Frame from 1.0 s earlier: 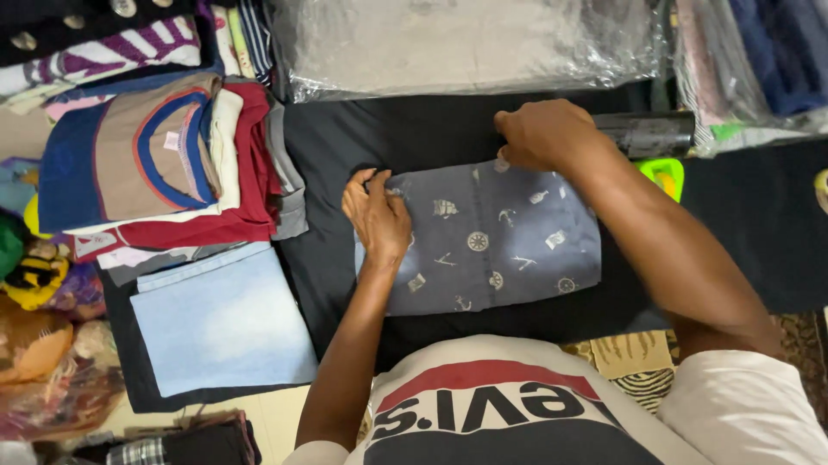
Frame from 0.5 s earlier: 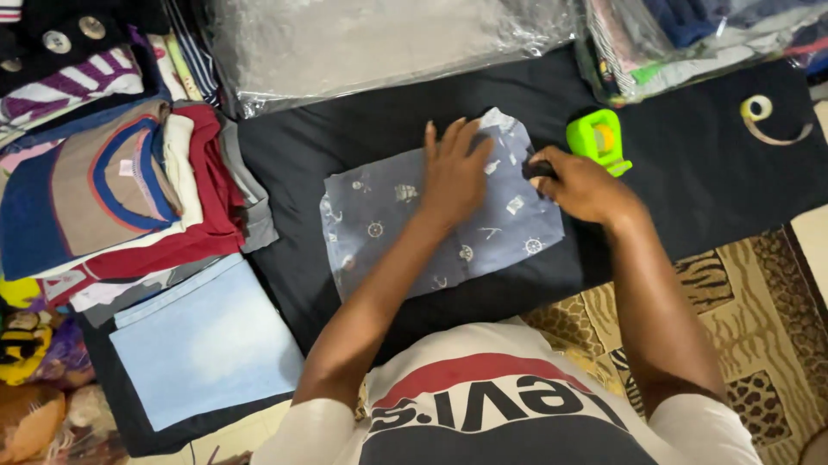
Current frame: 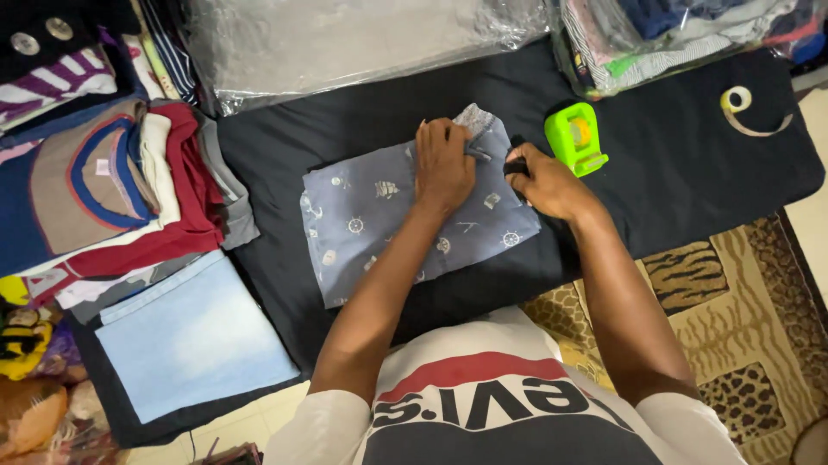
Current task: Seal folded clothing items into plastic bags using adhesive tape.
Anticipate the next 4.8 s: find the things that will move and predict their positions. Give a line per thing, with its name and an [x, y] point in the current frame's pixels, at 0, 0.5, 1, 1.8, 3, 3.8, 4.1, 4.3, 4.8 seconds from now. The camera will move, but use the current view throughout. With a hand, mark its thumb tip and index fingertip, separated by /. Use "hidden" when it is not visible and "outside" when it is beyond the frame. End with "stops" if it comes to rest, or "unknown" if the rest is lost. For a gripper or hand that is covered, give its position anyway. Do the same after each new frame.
black spray bottle: [519, 164] [539, 197] [569, 271] [461, 305] [492, 314] [575, 61] [566, 54] [562, 58] [544, 48]
left hand: [468, 154]/[467, 140] [472, 141]/[475, 149] [399, 223]/[380, 197] [354, 285]/[356, 287] [356, 291]/[332, 259] [429, 241]/[412, 202] [428, 240]/[412, 201] [426, 238]/[410, 202] [399, 219]/[376, 181]
right hand: [510, 182]/[509, 165] [534, 211]/[531, 191] [525, 250]/[506, 221] [381, 277]/[369, 257] [428, 268]/[418, 246] [603, 9]/outside [587, 1]/outside outside [595, 21]/outside

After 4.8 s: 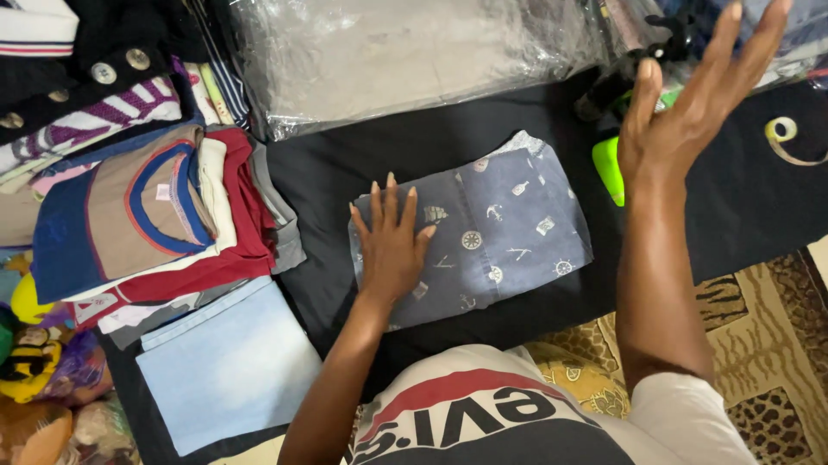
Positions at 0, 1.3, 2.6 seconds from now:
left hand: [433, 230]/[412, 191] [402, 226]/[365, 193] [96, 273]/[97, 283]
right hand: [651, 54]/[728, 15] [502, 153]/[514, 117] [274, 264]/[255, 246]

